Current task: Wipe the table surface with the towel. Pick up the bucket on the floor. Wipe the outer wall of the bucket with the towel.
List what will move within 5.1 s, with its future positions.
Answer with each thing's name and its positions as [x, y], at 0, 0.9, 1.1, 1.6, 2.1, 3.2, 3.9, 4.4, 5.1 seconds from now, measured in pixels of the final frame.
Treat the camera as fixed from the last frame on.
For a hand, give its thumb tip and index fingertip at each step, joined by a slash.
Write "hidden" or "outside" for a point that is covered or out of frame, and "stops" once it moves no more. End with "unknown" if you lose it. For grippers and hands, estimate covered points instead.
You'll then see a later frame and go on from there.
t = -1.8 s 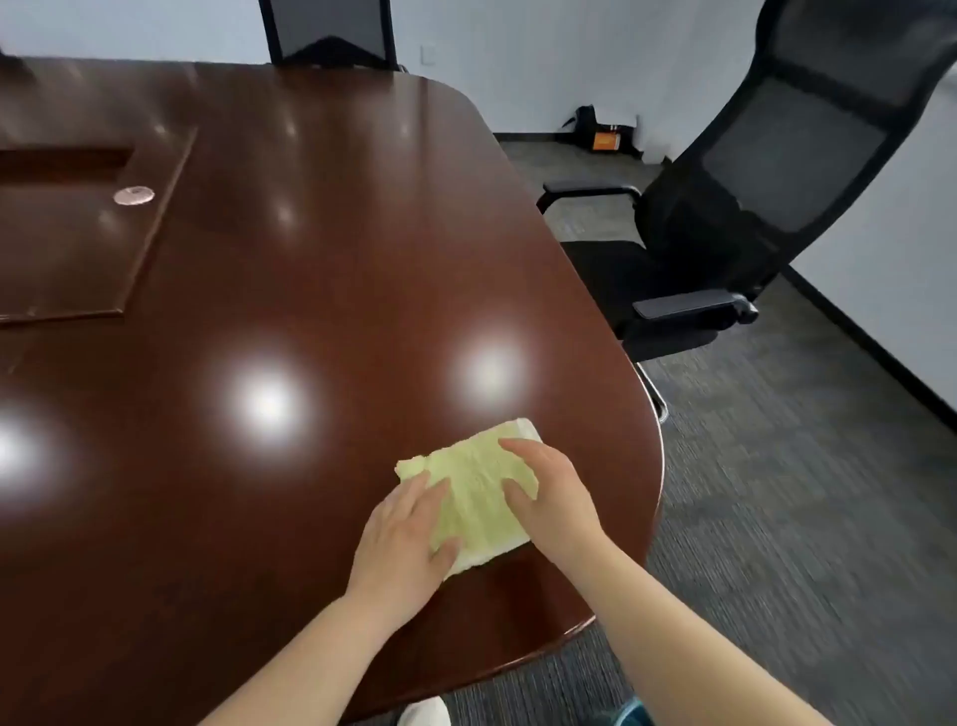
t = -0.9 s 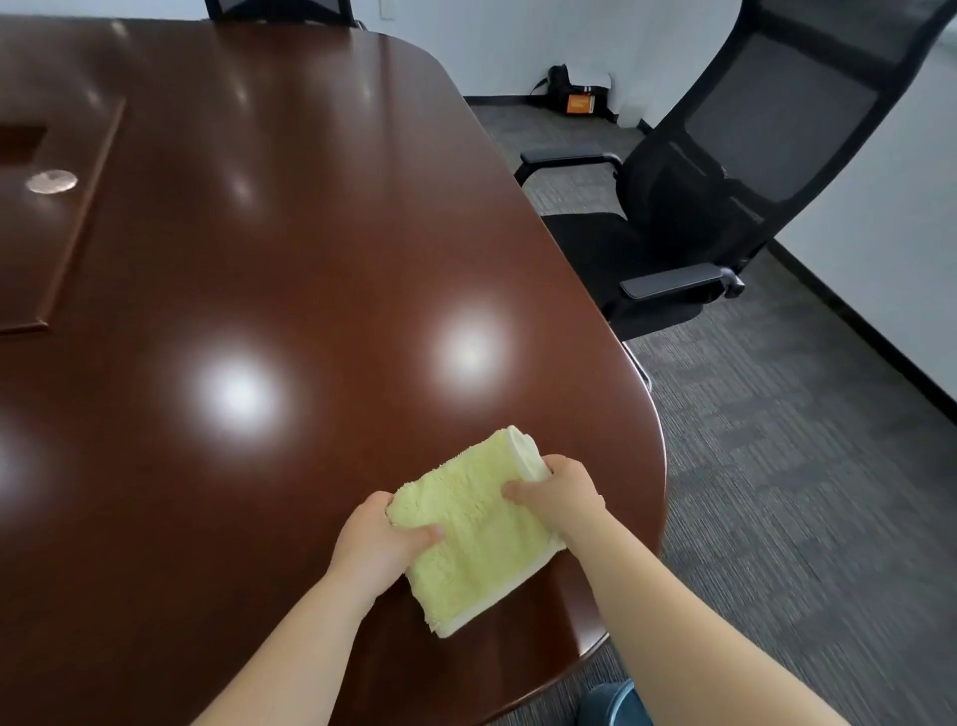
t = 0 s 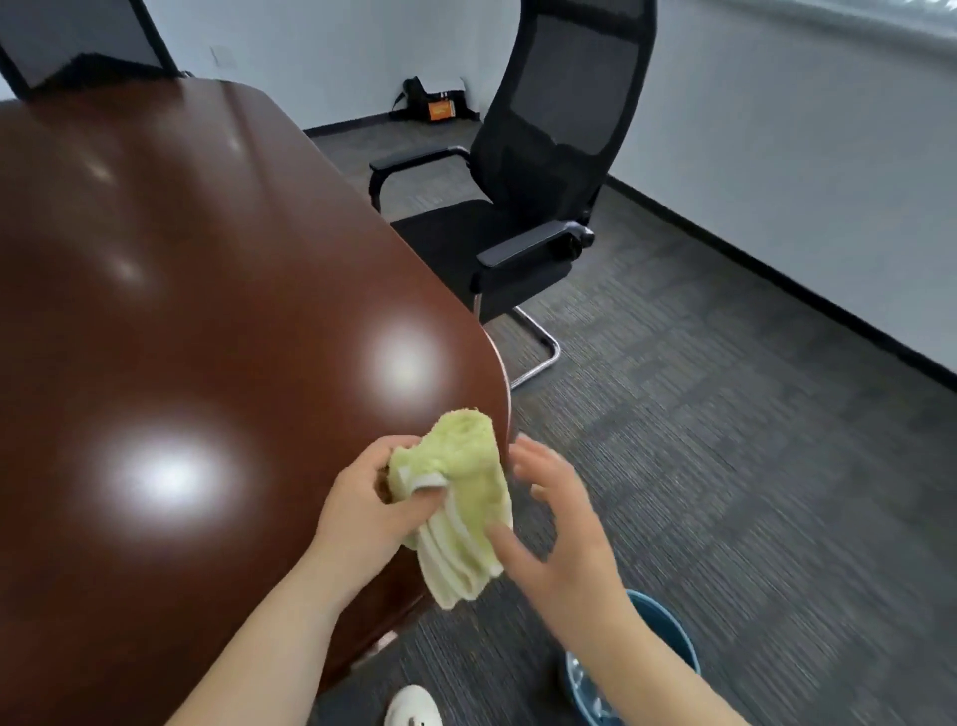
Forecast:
yellow-green towel: [456, 506] outside outside outside [736, 690] [676, 670] [670, 664] [676, 668] [686, 680]
blue plastic bucket: [631, 663] [631, 663] [631, 663] [631, 663] [623, 655] [653, 673] [647, 663] [641, 658] [640, 658]
left hand: [445, 488]/[440, 454] outside outside [704, 723]/[682, 684] [656, 651]/[655, 659] [651, 655]/[665, 660] [644, 640]/[654, 637] [638, 633]/[642, 617] [630, 630]/[639, 619]
right hand: [472, 516]/[494, 447] outside outside [768, 717]/[799, 715] [732, 678]/[760, 673] [656, 666]/[682, 629] [658, 660]/[674, 634] [669, 665]/[681, 636] [677, 673]/[688, 646]

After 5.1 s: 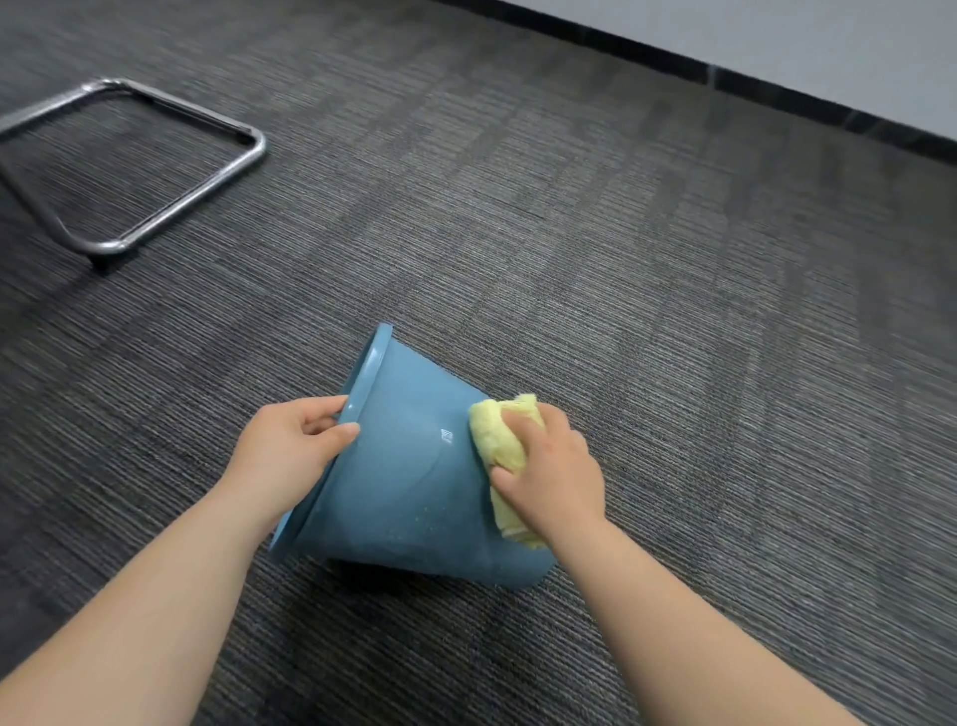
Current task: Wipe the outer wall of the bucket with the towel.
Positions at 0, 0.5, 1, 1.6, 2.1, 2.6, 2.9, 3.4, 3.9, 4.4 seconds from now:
yellow-green towel: [511, 466] [531, 477] [569, 482] [533, 406] [414, 430] [464, 431] [423, 447] [435, 462] [521, 472] [511, 464]
blue plastic bucket: [414, 470] [416, 470] [426, 469] [418, 448] [411, 451] [391, 450] [393, 449] [392, 448] [387, 448] [380, 441]
left hand: [358, 419]/[367, 386] [342, 415]/[354, 377] [352, 503]/[371, 389] [362, 466]/[386, 448] [360, 446]/[381, 436] [352, 450]/[363, 445] [339, 443]/[358, 428] [323, 445]/[337, 419] [324, 444]/[337, 417] [310, 420]/[325, 391]
right hand: [491, 460]/[502, 406] [511, 465]/[522, 413] [551, 462]/[567, 423] [519, 397]/[544, 339] [391, 448]/[413, 371] [450, 428]/[463, 367] [414, 472]/[405, 397] [433, 491]/[420, 417] [506, 465]/[513, 412] [495, 457]/[503, 407]

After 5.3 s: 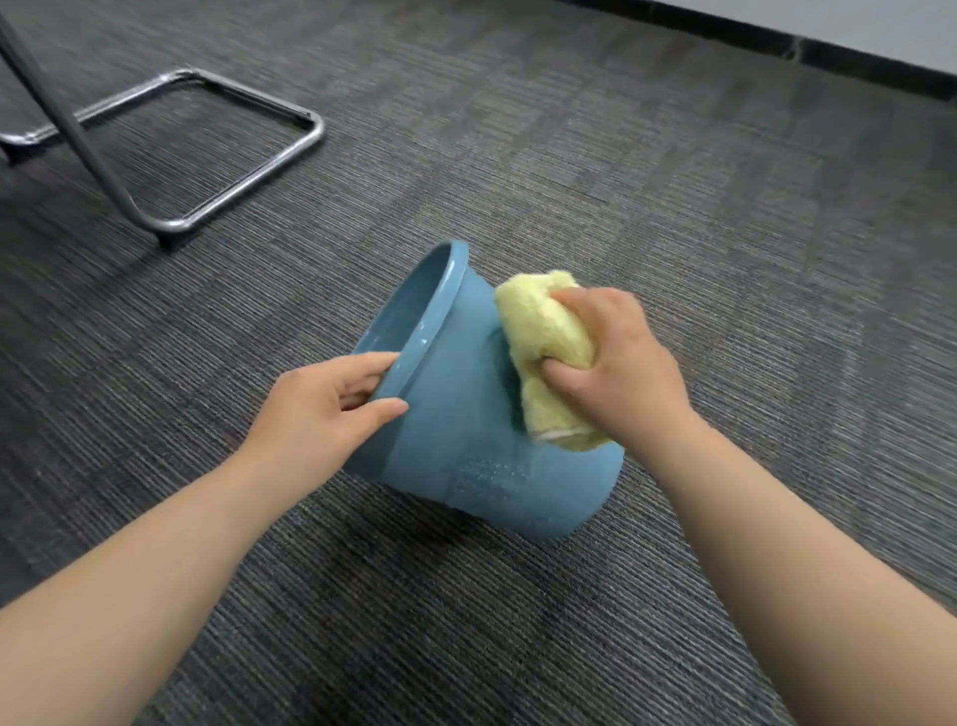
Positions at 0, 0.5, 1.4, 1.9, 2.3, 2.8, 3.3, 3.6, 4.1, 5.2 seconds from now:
yellow-green towel: [550, 359] [500, 376] [482, 435] [509, 440] [578, 440] [598, 444] [614, 446] [629, 446] [542, 371] [541, 412]
blue plastic bucket: [478, 401] [453, 402] [460, 401] [453, 401] [448, 401] [438, 405] [458, 394] [466, 397] [457, 400] [441, 404]
left hand: [405, 405]/[422, 362] [387, 397]/[384, 317] [386, 399]/[385, 321] [380, 396]/[376, 324] [375, 394]/[372, 325] [354, 398]/[349, 323] [344, 451]/[353, 413] [389, 401]/[391, 390] [389, 395]/[393, 354] [375, 395]/[399, 375]
right hand: [535, 358]/[548, 287] [486, 375]/[488, 312] [470, 466]/[459, 388] [492, 463]/[488, 389] [559, 432]/[570, 379] [583, 431]/[592, 385] [599, 430]/[604, 390] [618, 428]/[618, 390] [523, 365]/[537, 296] [526, 407]/[530, 344]

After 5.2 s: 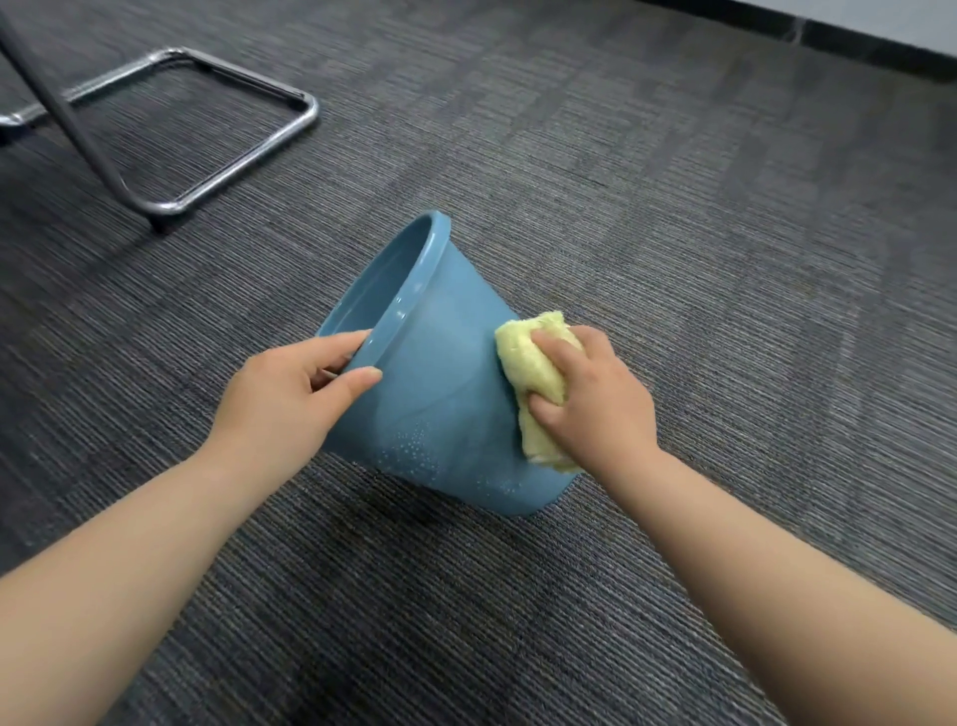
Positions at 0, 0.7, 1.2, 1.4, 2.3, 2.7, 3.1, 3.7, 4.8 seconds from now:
yellow-green towel: [543, 388] [485, 409] [506, 409] [540, 411] [599, 423] [614, 405] [596, 365] [431, 365] [519, 390]
blue plastic bucket: [446, 374] [438, 370] [431, 370] [423, 371] [447, 360] [446, 375] [439, 389] stops
left hand: [379, 367]/[404, 342] [370, 354]/[388, 314] [356, 351]/[364, 318] [350, 354]/[369, 319] [335, 403]/[343, 375] [358, 362]/[381, 340] [362, 362]/[343, 336] [365, 360]/[369, 327] [365, 355]/[367, 326]
right hand: [528, 383]/[532, 320] [497, 475]/[473, 396] [512, 464]/[495, 391] [530, 424]/[523, 364] [587, 409]/[593, 365] [601, 391]/[609, 344] [579, 352]/[609, 298] [441, 429]/[415, 346] [507, 399]/[504, 335]

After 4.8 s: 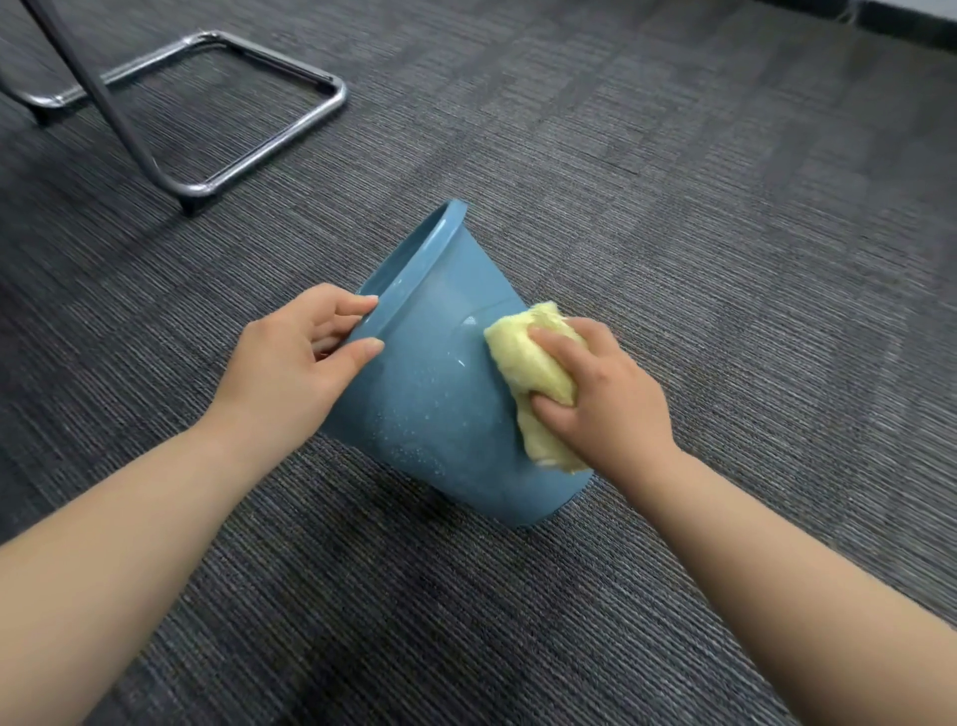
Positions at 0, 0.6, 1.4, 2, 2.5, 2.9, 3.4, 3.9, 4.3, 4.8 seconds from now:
yellow-green towel: [540, 382] [571, 405] [488, 419] [592, 420] [609, 423] [611, 434] [585, 343] [492, 353] [535, 351] [534, 379]
blue plastic bucket: [452, 374] [444, 368] [424, 358] [439, 359] [460, 353] [447, 383] [449, 386] [465, 388] [471, 389] [446, 382]
left hand: [383, 340]/[385, 309] [366, 328]/[370, 299] [329, 321]/[331, 287] [363, 339]/[346, 256] [367, 350]/[387, 321] [371, 341]/[389, 315] [368, 334]/[375, 299] [408, 342]/[425, 302] [405, 338]/[422, 291] [370, 329]/[385, 289]
right hand: [527, 390]/[526, 324] [557, 397]/[561, 342] [492, 488]/[477, 411] [576, 421]/[579, 369] [590, 417]/[597, 371] [590, 418]/[592, 374] [576, 339]/[592, 270] [481, 399]/[473, 313] [513, 379]/[520, 303] [517, 397]/[520, 327]

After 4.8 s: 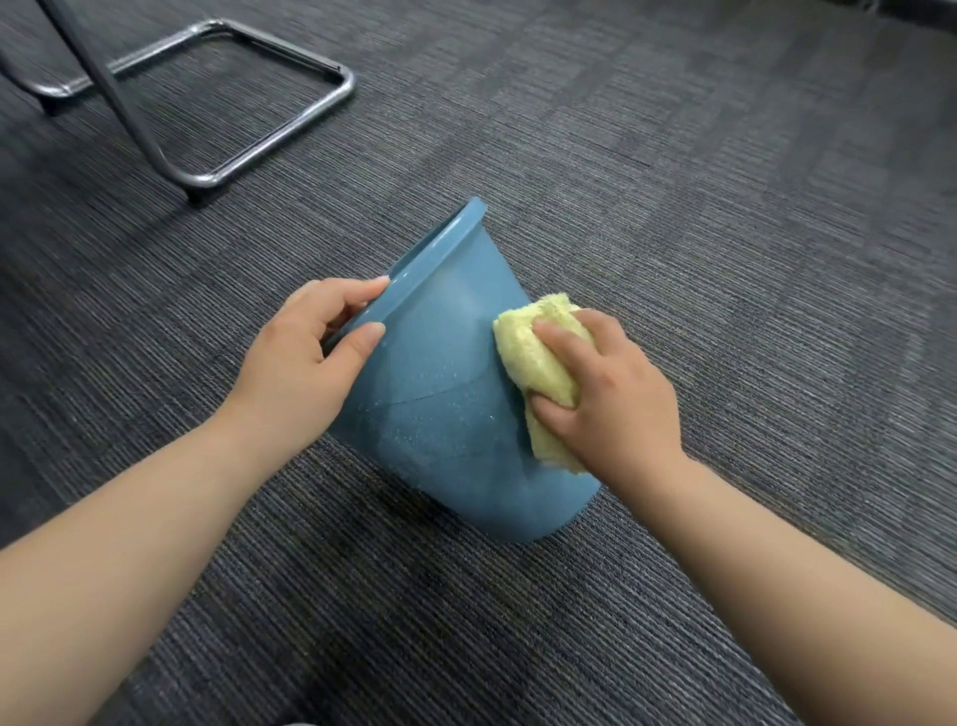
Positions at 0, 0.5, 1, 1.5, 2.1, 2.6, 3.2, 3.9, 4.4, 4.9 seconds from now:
yellow-green towel: [546, 376] [560, 404] [580, 421] [555, 433] [583, 426] [599, 439] [527, 329] [490, 367] [532, 378] [545, 398]
blue plastic bucket: [456, 379] [441, 379] [434, 377] [431, 373] [437, 362] [447, 374] [466, 378] [453, 373] [455, 369] [440, 366]
left hand: [378, 323]/[394, 282] [349, 319]/[363, 288] [345, 320]/[355, 285] [345, 327]/[341, 255] [322, 340]/[333, 315] [366, 324]/[347, 293] [399, 333]/[408, 314] [391, 324]/[398, 295] [397, 323]/[402, 293] [362, 313]/[362, 286]
right hand: [528, 394]/[532, 322] [545, 407]/[545, 340] [571, 443]/[560, 372] [563, 509]/[542, 436] [577, 460]/[562, 398] [585, 455]/[569, 393] [503, 351]/[509, 266] [484, 433]/[469, 347] [519, 413]/[514, 337] [532, 414]/[529, 344]

